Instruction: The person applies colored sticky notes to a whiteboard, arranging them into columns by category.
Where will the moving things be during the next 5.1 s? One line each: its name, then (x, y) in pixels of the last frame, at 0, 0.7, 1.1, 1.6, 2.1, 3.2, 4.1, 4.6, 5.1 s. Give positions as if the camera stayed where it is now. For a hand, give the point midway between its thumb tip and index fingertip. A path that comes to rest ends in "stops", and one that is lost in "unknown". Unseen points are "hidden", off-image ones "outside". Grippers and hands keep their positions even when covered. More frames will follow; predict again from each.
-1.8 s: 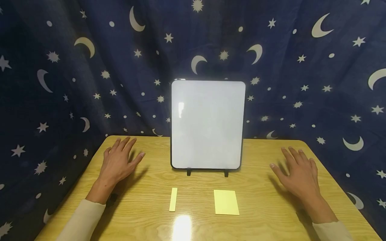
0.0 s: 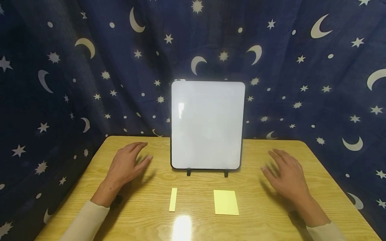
left hand: (149, 151) (157, 154) (160, 156) (163, 158) (167, 161) (180, 171) (189, 176) (194, 180) (201, 183)
right hand: (269, 160) (265, 161) (262, 163) (259, 164) (255, 165) (247, 172) (242, 177) (238, 180) (237, 182)

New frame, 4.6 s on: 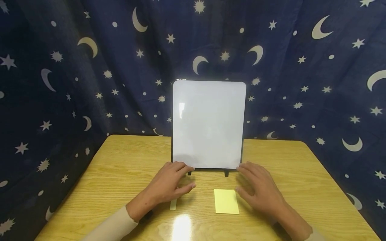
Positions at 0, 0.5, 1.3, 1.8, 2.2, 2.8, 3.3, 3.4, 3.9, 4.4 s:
left hand: (195, 179) (201, 183) (209, 191) (216, 195) (219, 199) (222, 203) (222, 206) stops
right hand: (239, 179) (237, 182) (232, 189) (231, 192) (229, 194) (228, 199) (228, 203) (228, 204) stops

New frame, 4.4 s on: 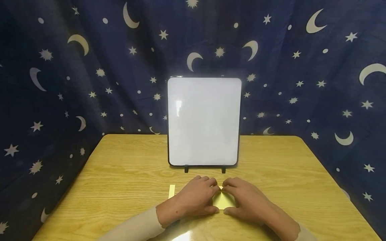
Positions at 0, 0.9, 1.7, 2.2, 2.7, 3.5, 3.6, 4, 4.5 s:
square yellow sticky note: (223, 198) (223, 198) (222, 195) (222, 194) (223, 192) stops
left hand: (219, 204) (218, 203) (217, 200) (220, 198) (223, 200) (225, 211) (226, 211) (225, 217) (222, 220)
right hand: (225, 203) (225, 202) (227, 203) (228, 202) (227, 201) (227, 196) (227, 195) stops

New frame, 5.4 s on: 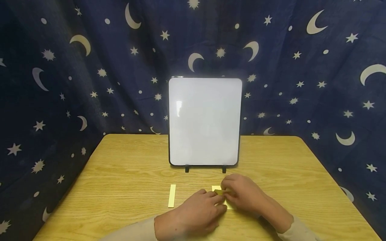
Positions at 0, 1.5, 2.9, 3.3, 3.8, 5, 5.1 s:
square yellow sticky note: (223, 191) (223, 190) (222, 188) (222, 187) (222, 186) (223, 183) (223, 182)
right hand: (226, 195) (228, 192) (229, 188) (229, 187) (228, 186) stops

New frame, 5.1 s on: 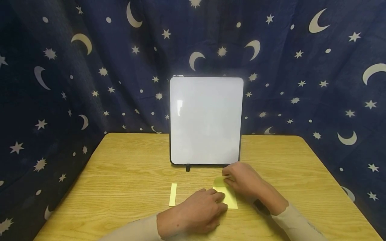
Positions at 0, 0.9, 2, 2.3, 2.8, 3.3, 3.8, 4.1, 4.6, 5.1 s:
square yellow sticky note: (224, 181) (223, 169) (224, 153) (224, 148) (224, 141) (224, 137) (223, 135) (224, 131) (224, 124) (225, 118)
left hand: (221, 219) (222, 218) (223, 215) (222, 215) (220, 209) (213, 186) (204, 163) (191, 144) (173, 131) (168, 126)
right hand: (229, 182) (228, 172) (231, 156) (231, 151) (231, 144) (231, 139) (231, 136) (233, 132) (232, 125) (232, 118)

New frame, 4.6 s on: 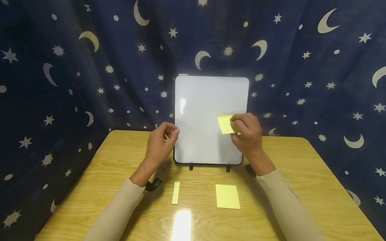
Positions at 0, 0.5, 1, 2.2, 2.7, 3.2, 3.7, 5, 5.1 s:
square yellow sticky note: (229, 124) (230, 118) (227, 113) (226, 107) stops
left hand: (178, 130) (172, 125) (174, 128) stops
right hand: (237, 125) (237, 118) (234, 113) (233, 108) (231, 107) (230, 105) (230, 109) stops

